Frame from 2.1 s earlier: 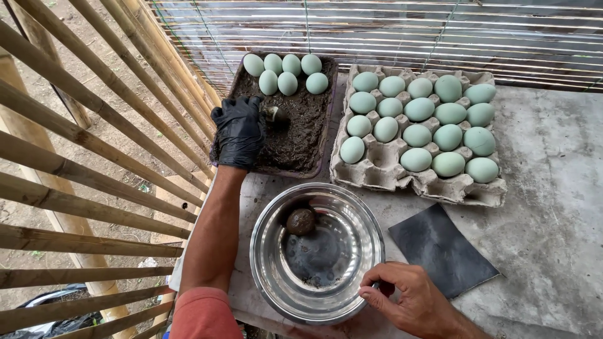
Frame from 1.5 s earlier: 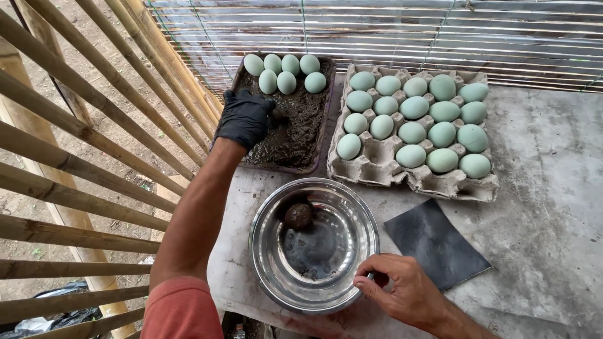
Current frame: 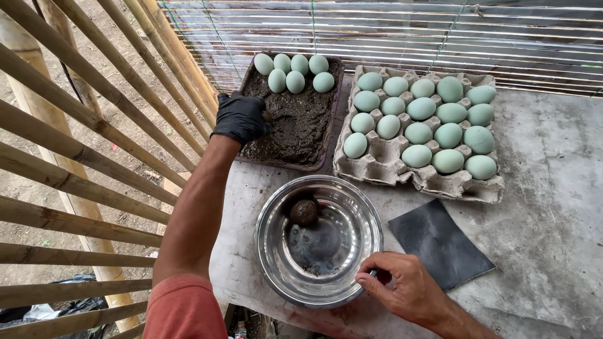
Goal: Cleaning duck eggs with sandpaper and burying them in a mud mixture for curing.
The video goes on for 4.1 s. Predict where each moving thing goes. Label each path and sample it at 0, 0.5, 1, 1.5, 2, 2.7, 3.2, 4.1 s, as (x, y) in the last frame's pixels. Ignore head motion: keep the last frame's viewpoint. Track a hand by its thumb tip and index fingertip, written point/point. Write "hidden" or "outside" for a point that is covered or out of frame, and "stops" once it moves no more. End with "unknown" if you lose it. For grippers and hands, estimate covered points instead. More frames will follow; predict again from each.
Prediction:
duck egg coated in mud: (264, 118) (266, 117) (267, 117) (272, 111) (281, 107) (279, 106) (286, 114) (291, 130)
left hand: (268, 117)/(260, 116) (267, 116)/(261, 112) (267, 120)/(266, 118) (278, 111)/(275, 107) (293, 106)/(283, 105) (295, 119)/(286, 104) (291, 100)/(279, 106) (290, 84)/(291, 109)

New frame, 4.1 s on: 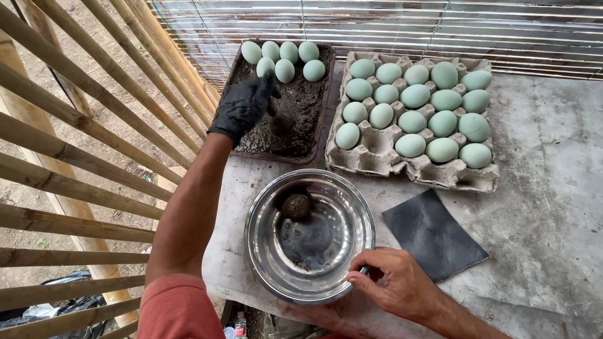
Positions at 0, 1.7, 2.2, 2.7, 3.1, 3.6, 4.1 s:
duck egg coated in mud: (281, 122) (268, 101) (261, 92) (271, 102) (269, 111) (275, 108) (280, 114)
left hand: (276, 75)/(280, 100) (271, 92)/(257, 61) (263, 88)/(249, 63) (271, 85)/(262, 84) (266, 76)/(267, 85) (285, 99)/(275, 96) (289, 113)/(268, 120)

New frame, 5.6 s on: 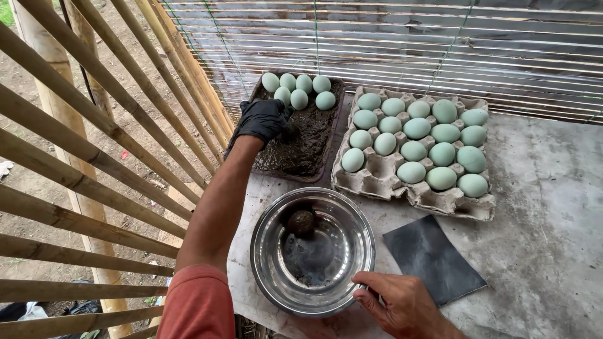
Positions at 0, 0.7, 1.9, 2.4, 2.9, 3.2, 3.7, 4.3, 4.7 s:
duck egg coated in mud: (286, 131) (289, 138) (279, 115) (273, 123) (321, 228) (322, 228) (325, 228) stops
left hand: (295, 116)/(280, 120) (289, 138)/(293, 127) (281, 124)/(276, 116) (278, 129)/(274, 118) (325, 222)/(317, 223) (320, 220)/(322, 226) (330, 219)/(329, 222) (293, 119)/(292, 101) (293, 94)/(295, 90)

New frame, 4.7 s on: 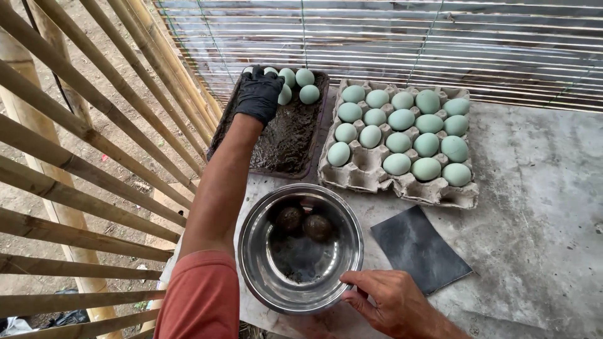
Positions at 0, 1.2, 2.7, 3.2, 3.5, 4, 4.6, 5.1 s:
pale green duck egg: (284, 94) (283, 109) (284, 135) (288, 137) (290, 138) (284, 138) (265, 129) (268, 133)
left hand: (277, 90)/(279, 86) (280, 108)/(289, 101) (282, 124)/(278, 126) (294, 135)/(281, 140) (293, 138)/(280, 142) (291, 134)/(278, 137) (268, 107)/(259, 121) (273, 132)/(276, 121)

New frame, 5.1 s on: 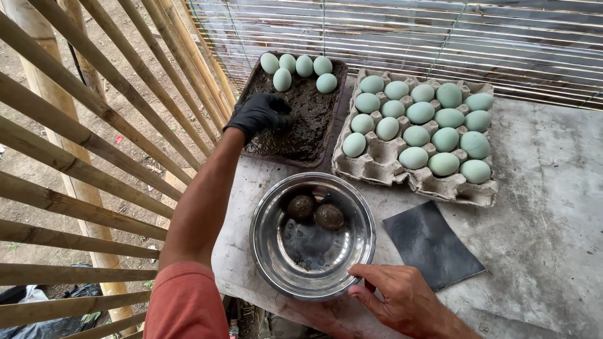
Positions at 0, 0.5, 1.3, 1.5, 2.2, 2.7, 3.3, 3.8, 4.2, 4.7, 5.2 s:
pale green duck egg: (283, 120) (283, 130) (286, 118) (287, 114) (290, 113) (289, 117) (297, 123) (301, 130) (294, 126) (281, 117) (319, 226)
left hand: (288, 118)/(291, 108) (295, 119)/(276, 127) (278, 105)/(272, 102) (293, 110)/(282, 115) (296, 106)/(283, 114) (298, 112)/(280, 114) (300, 111)/(283, 114) (302, 124)/(294, 125) (301, 122)/(286, 122) (287, 113)/(287, 119) (331, 233)/(308, 219)

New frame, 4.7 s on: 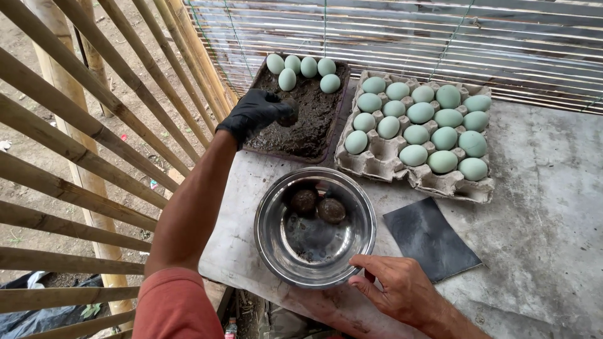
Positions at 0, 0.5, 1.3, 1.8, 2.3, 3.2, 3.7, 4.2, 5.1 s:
pale green duck egg: (286, 113) (321, 218) (316, 223) stops
pale green duck egg: (286, 79) (286, 79) (286, 79) (286, 79) (288, 75) (285, 83) (287, 94) (293, 106) (298, 117)
left hand: (293, 108)/(292, 115) (333, 224)/(311, 210) (305, 206)/(312, 208) (296, 93)/(286, 72) (291, 80)/(281, 78) (293, 86)/(280, 80) (289, 85)/(283, 85) (299, 94)/(293, 104) (312, 118)/(295, 117)

